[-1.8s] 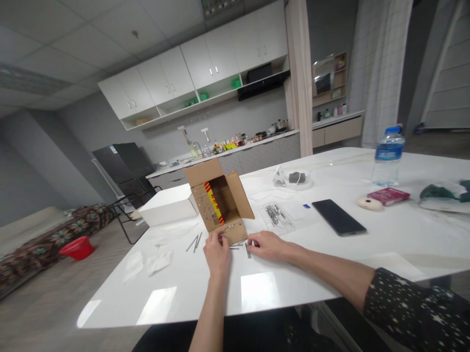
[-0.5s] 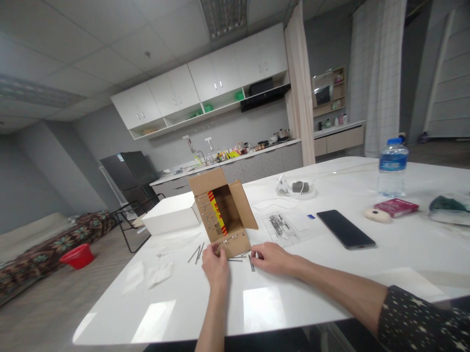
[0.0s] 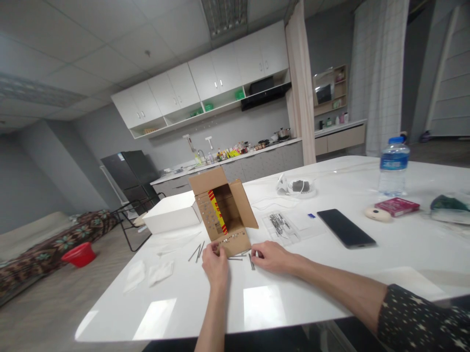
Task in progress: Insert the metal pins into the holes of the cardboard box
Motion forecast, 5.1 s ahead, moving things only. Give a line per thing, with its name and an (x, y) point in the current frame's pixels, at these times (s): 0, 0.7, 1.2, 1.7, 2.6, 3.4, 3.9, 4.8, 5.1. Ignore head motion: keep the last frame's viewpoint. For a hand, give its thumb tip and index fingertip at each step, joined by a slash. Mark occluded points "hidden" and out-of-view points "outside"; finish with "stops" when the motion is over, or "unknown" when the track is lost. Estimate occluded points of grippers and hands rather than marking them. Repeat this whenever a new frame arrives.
left hand: (219, 249)/(218, 245) (215, 250)/(214, 246) (216, 250)/(215, 246) (216, 251)/(215, 247) (225, 252)/(226, 244) (223, 244)/(225, 240) (223, 244)/(226, 237) (223, 244)/(225, 241) (221, 242)/(223, 239)
right hand: (255, 259)/(254, 261) (255, 260)/(254, 263) (259, 259)/(252, 256) (255, 271)/(250, 264) (252, 266)/(248, 263) (250, 267)/(245, 262) stops

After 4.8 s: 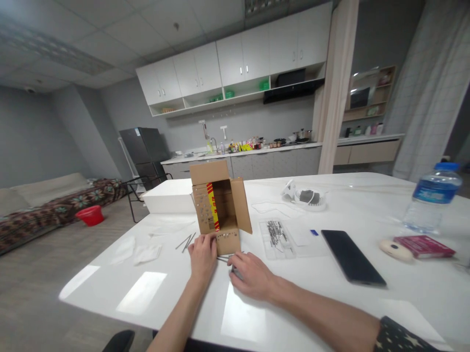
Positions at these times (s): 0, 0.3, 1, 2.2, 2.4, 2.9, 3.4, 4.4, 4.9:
left hand: (213, 240)/(215, 238) (211, 239)/(214, 236) (218, 255)/(223, 255) (208, 245)/(208, 239) (212, 245)/(214, 236) (215, 240)/(220, 235) (216, 236)/(222, 230) (216, 236)/(219, 232) (215, 235)/(218, 232)
right hand: (233, 273)/(228, 268) (235, 271)/(229, 265) (240, 262)/(235, 258) (241, 266)/(235, 262) stops

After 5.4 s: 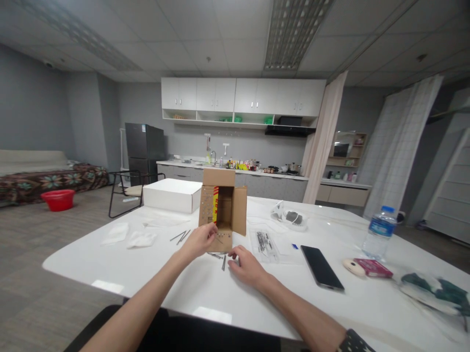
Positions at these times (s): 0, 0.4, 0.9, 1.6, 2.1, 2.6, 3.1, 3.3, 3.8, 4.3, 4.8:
thin metal pin: (220, 240) (230, 252) stops
left hand: (212, 233)/(217, 234) (216, 249)/(218, 251) unknown
right hand: (232, 262)/(229, 259) (235, 246)/(237, 252) (256, 231)/(240, 236) (247, 237)/(237, 245) (233, 266)/(230, 271) (234, 267)/(230, 271) (233, 267)/(228, 270) (233, 267)/(228, 271) stops

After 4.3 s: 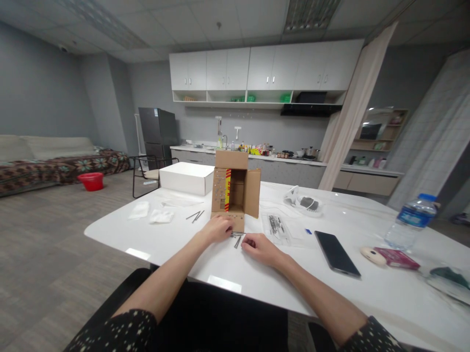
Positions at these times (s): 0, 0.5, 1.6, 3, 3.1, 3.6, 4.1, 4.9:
left hand: (230, 229)/(230, 233) (231, 219)/(235, 218) (236, 215)/(240, 214) (232, 228)/(234, 229) (231, 229)/(234, 230) (233, 231)/(234, 232) (235, 232)/(235, 233) (236, 233)/(234, 235)

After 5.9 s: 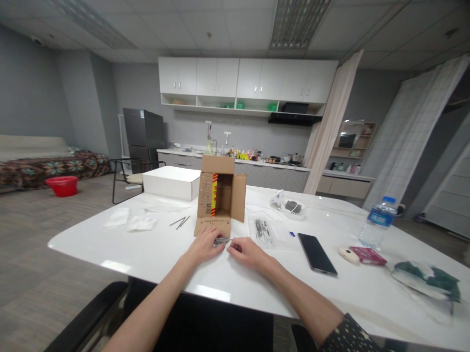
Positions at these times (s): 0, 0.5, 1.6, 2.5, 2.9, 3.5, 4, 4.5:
right hand: (231, 250)/(232, 256) (231, 251)/(231, 255) (232, 249)/(229, 248) (232, 251)/(224, 242) stops

